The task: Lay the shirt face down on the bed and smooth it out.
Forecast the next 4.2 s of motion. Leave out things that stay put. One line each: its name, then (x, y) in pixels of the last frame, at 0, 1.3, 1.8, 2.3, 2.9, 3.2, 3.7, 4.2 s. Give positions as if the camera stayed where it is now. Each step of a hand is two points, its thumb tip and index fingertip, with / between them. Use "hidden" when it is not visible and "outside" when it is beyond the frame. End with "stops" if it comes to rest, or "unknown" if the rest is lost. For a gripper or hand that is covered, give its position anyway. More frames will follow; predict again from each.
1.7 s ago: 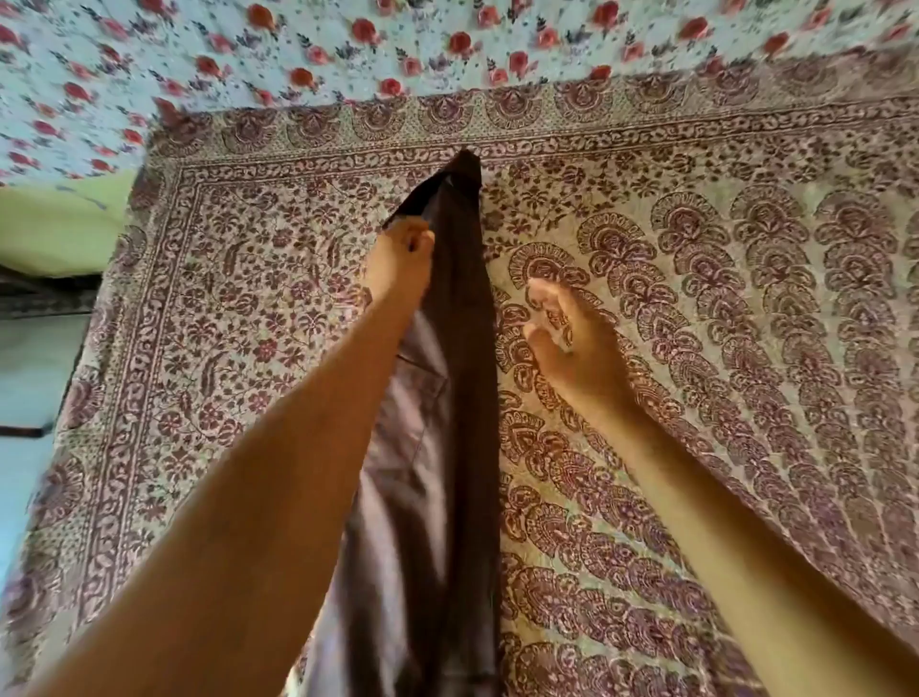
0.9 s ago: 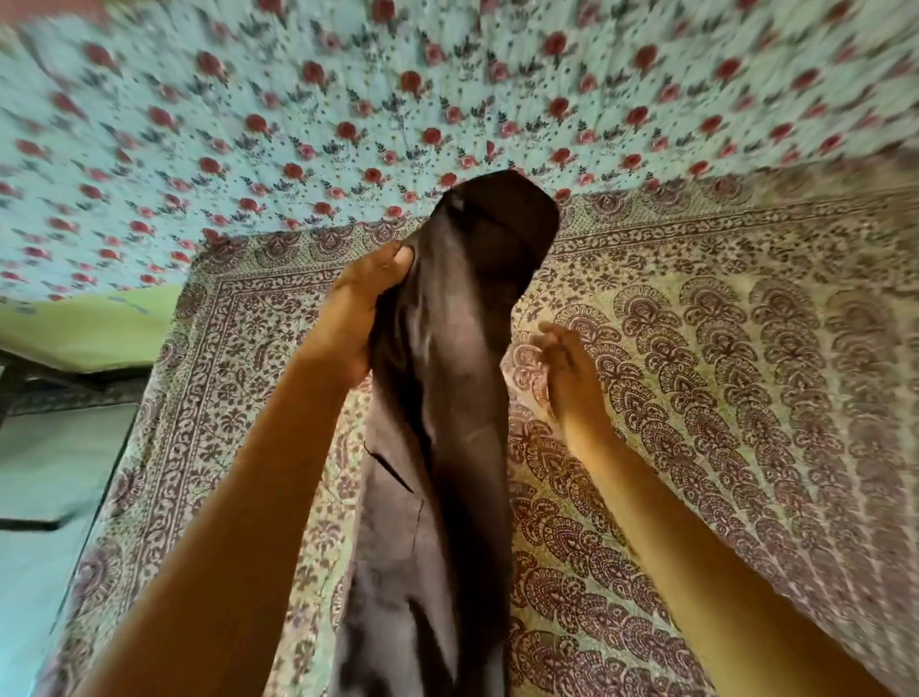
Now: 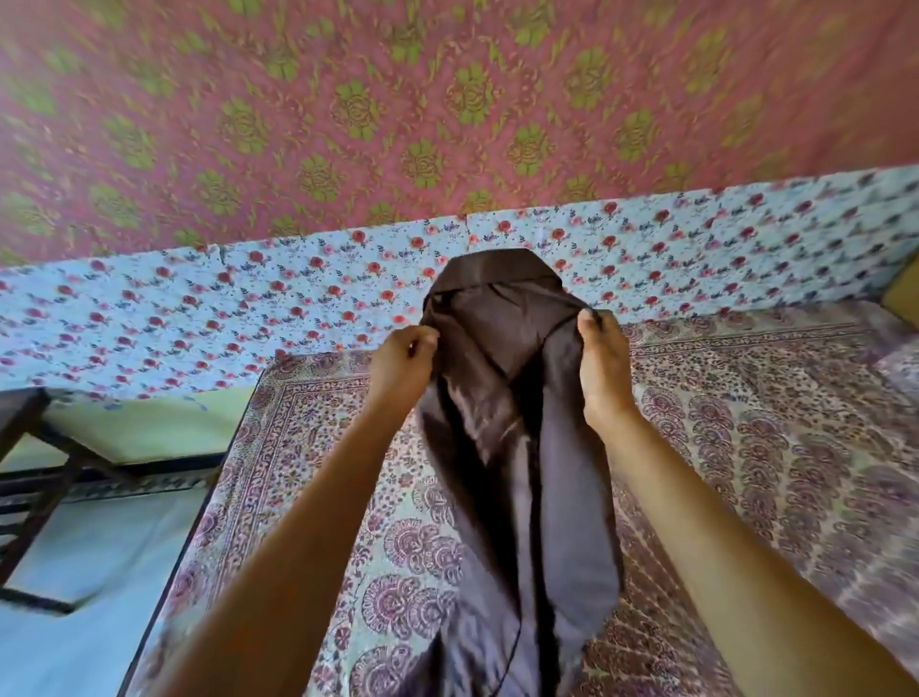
dark brown long-sleeved shirt: (520, 496) outside hidden outside (632, 606) (591, 561) (571, 544) (580, 548)
left hand: (434, 335)/(441, 345) outside unknown

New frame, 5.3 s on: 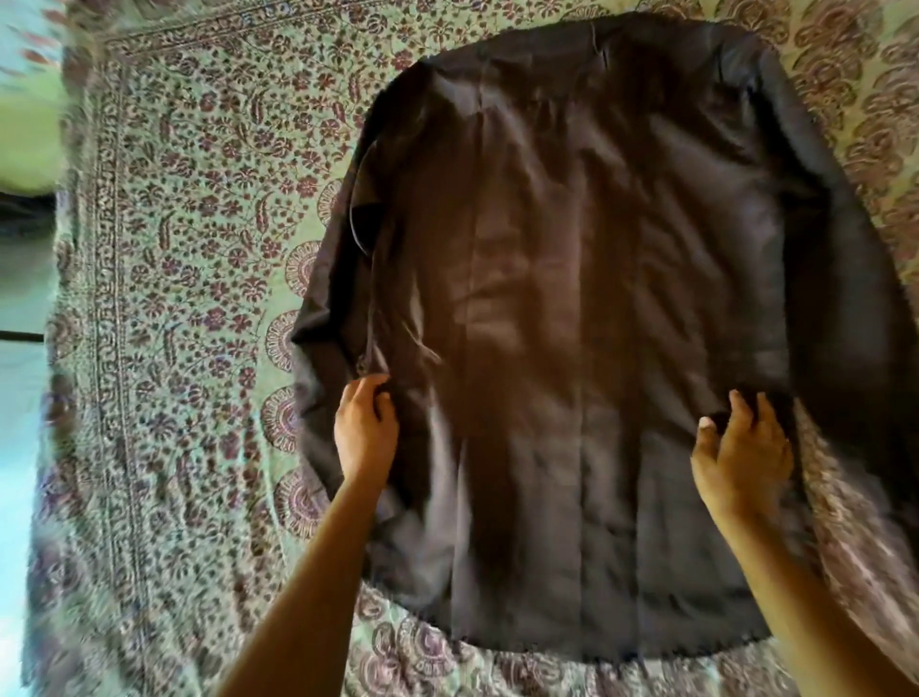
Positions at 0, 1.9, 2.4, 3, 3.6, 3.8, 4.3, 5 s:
dark brown long-sleeved shirt: (574, 331) (560, 318) (562, 335) (568, 342) (565, 351) (559, 356) (566, 391) (565, 376)
left hand: (381, 396)/(384, 377) (324, 525)/(319, 507) (349, 545)/(339, 554) (399, 599)/(387, 608) (440, 664)/(453, 644) (460, 623)/(460, 613) (459, 547)/(452, 541) (530, 672)/(533, 678)

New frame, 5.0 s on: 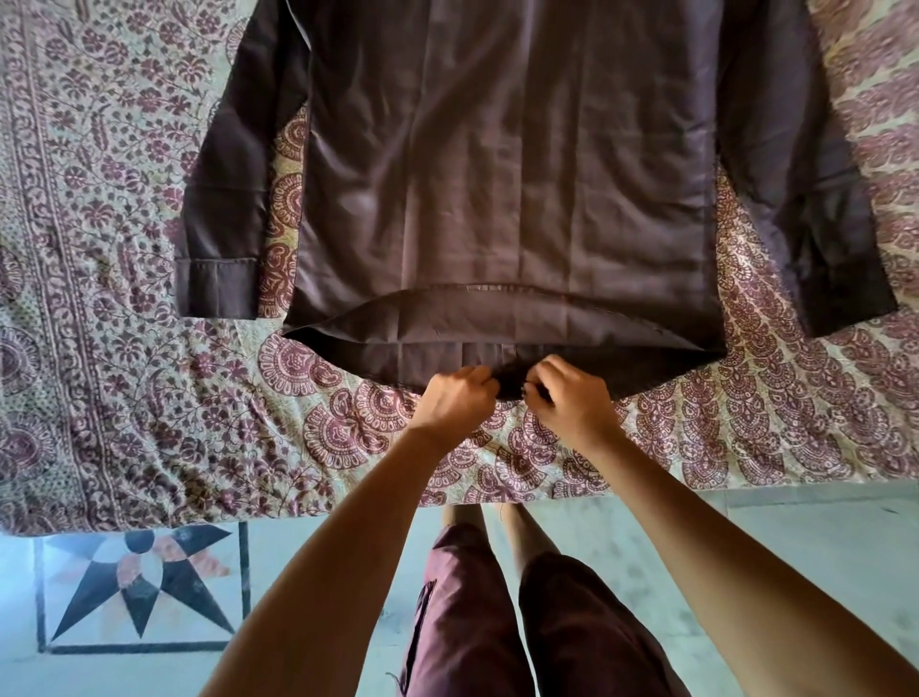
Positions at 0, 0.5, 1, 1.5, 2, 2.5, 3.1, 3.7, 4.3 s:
dark brown long-sleeved shirt: (514, 108) (511, 115) (513, 98) (508, 109) (509, 123) (517, 127) (523, 127) (514, 125) (516, 118)
left hand: (476, 414)/(478, 413) (460, 393)/(466, 395) (336, 354)/(345, 337) (421, 340)/(414, 303) (302, 305)/(254, 296) (386, 301)/(354, 270) (388, 248)/(363, 213) (418, 164)/(401, 126) (417, 77)/(413, 42)
right hand: (531, 383)/(534, 387) (529, 402)/(522, 397) (588, 362)/(581, 345) (553, 369)/(555, 332) (604, 345)/(657, 327) (667, 327)/(731, 320) (579, 279)/(593, 238) (597, 183)/(632, 151) (586, 93)/(613, 63)

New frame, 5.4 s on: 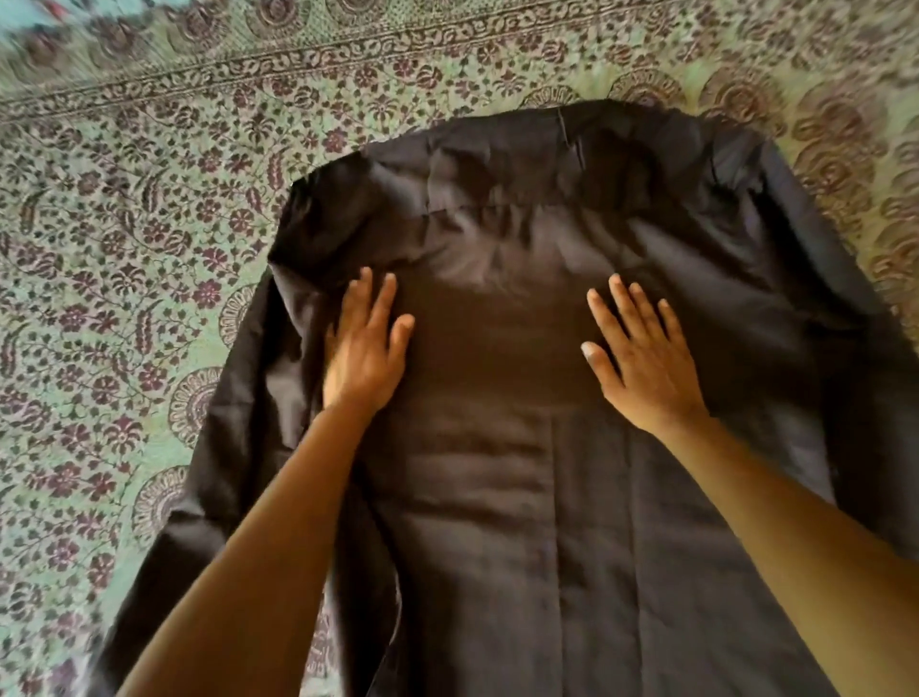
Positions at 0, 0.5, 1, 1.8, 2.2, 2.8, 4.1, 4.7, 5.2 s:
dark brown long-sleeved shirt: (574, 460) (582, 479) (556, 494) (513, 521) (499, 529) (502, 539) (539, 508) (544, 480) (520, 446)
left hand: (406, 318)/(389, 278) (349, 397)/(356, 383) (276, 691)/outside outside outside outside (432, 508)/(408, 446) (443, 311)/(427, 271) (223, 272)/(237, 250)
right hand: (587, 342)/(595, 295) (493, 454)/(499, 398) outside outside outside outside (586, 528)/(605, 459) (615, 328)/(638, 280) (606, 286)/(632, 249)

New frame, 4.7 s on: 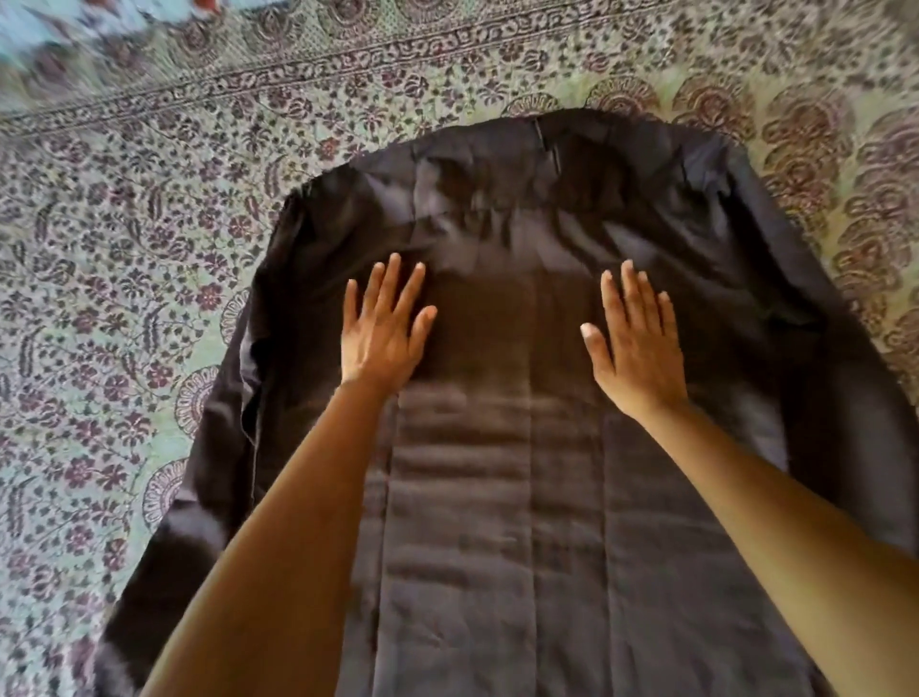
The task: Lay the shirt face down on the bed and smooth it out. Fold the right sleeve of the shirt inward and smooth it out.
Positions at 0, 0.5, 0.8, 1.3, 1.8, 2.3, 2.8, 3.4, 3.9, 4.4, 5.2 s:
dark brown long-sleeved shirt: (524, 467) (506, 441) (505, 433) (506, 411) (522, 409) (515, 402) (524, 406) (519, 408) (518, 418) (525, 459) (520, 480)
left hand: (429, 310)/(414, 272) (223, 275)/(236, 255) (255, 282)/(243, 291) (248, 232)/(238, 237) (307, 177)/(302, 171) (414, 175)/(410, 145) (422, 169)/(411, 143) (418, 161)/(408, 132) (379, 229)/(357, 194) (375, 376)/(354, 335) outside
right hand: (589, 324)/(612, 278) (582, 284)/(606, 249) (410, 296)/(417, 250) (396, 268)/(409, 226) (452, 217)/(467, 182) (515, 171)/(521, 136) (730, 173)/(760, 160) (670, 177)/(678, 140) (606, 259)/(641, 218) (654, 432)/(695, 390) outside

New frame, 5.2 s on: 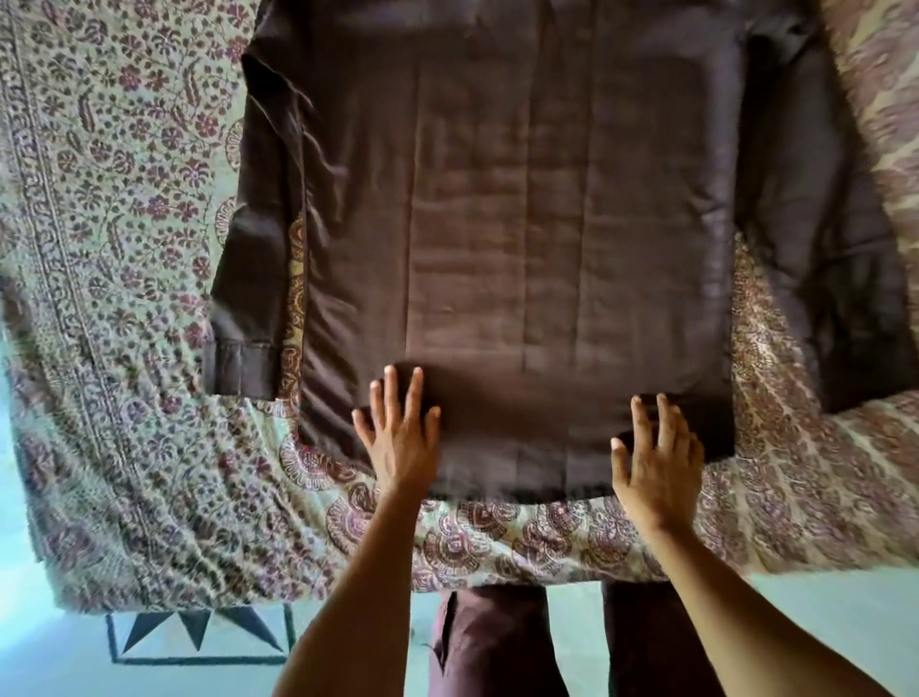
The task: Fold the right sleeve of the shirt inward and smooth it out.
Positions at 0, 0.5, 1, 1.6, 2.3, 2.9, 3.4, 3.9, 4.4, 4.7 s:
dark brown long-sleeved shirt: (517, 180) (552, 222) (550, 211) (538, 194) (516, 185) (517, 172) (595, 126) (702, 82) (635, 119) (554, 159)
left hand: (434, 411)/(415, 376) (550, 377)/(518, 340) (766, 171)/(762, 127) (745, 106)/(751, 28) outside outside (847, 11)/outside outside outside outside
right hand: (621, 440)/(641, 407) (806, 399)/(820, 354) outside outside outside outside outside outside outside outside

